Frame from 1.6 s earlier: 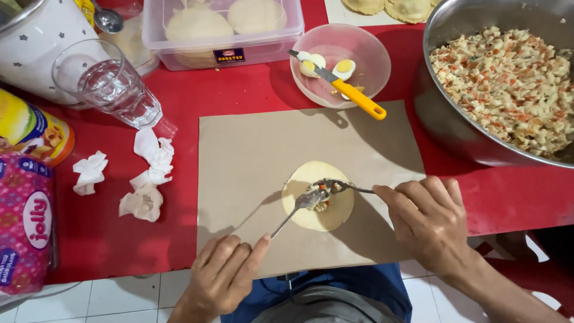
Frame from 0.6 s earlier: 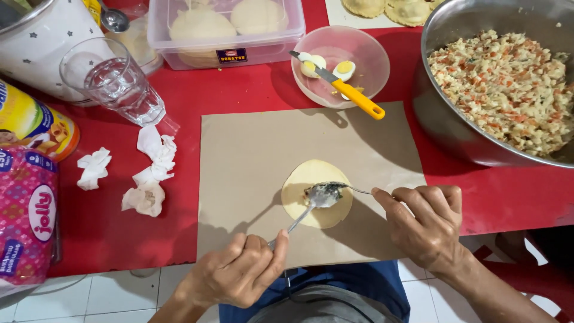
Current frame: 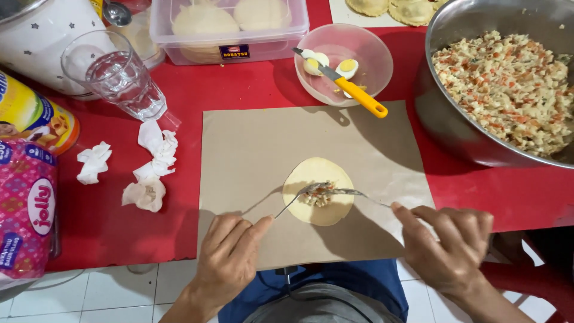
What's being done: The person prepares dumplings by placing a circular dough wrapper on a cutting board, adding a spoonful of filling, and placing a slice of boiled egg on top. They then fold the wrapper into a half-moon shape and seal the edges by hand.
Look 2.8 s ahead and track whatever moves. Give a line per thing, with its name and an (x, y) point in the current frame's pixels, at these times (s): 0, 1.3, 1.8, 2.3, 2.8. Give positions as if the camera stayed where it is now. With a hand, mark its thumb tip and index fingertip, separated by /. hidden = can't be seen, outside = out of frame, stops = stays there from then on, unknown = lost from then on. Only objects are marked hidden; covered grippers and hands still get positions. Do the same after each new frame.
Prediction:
metal spoon: (294, 199) (292, 202) (286, 197) (287, 195) (296, 215)
metal spoon: (366, 196) (366, 198) (365, 201) (356, 189) (354, 192)
left hand: (256, 227)/(269, 220) (253, 230)/(268, 223) (245, 228)/(260, 220) (244, 223)/(262, 216) (258, 237)/(269, 232)
right hand: (410, 210)/(395, 208) (406, 212)/(392, 211) (406, 217)/(391, 216) (391, 202)/(382, 204) (395, 201)/(379, 202)

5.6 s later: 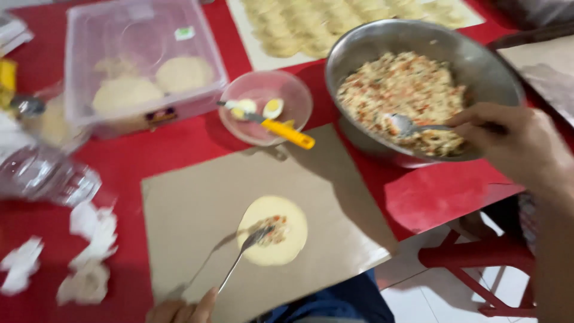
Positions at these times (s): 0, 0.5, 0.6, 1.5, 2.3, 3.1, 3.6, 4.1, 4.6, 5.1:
metal spoon: hidden (247, 251) (249, 250) (239, 246) (356, 124) (374, 125) stops
metal spoon: (429, 127) (314, 207) (308, 209) (318, 218) (433, 113) (430, 122) stops
yellow-handled knife: (268, 124) (268, 124) (268, 124) (268, 124) (268, 124) (268, 124) (266, 119) (277, 128) (311, 216) (314, 221)
boiled egg slice: (239, 112) (239, 112) (239, 112) (239, 112) (239, 112) (239, 112) (239, 112) (241, 117) (272, 216) (279, 222)
right hand: (460, 129)/(451, 127) (344, 198)/(335, 205) (341, 202)/(329, 209) (347, 226)/(343, 229) (469, 119)/(463, 98) (331, 164)/(316, 152) (284, 135)/(280, 119) (291, 141)/(292, 126) (335, 225)/(328, 208) (334, 229)/(330, 214)

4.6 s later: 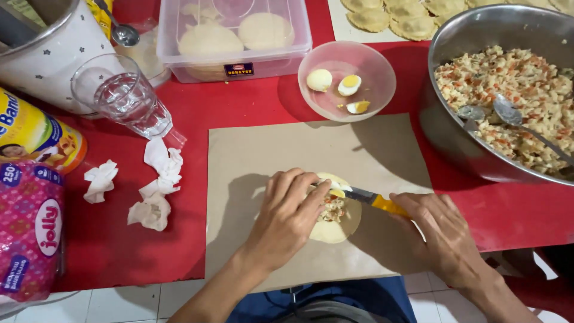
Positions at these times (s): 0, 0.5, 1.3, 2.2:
yellow-handled knife: (376, 200) (379, 206) (377, 208) (375, 64)
boiled egg slice: (337, 190) (344, 198) (339, 208) (338, 206)
left hand: (321, 198)/(327, 184) (331, 192)/(339, 192) (322, 198)/(333, 202) (314, 208)/(317, 200)
right hand: (395, 215)/(394, 197) (394, 219)/(397, 203) (391, 219)/(392, 205) (379, 76)/(381, 68)

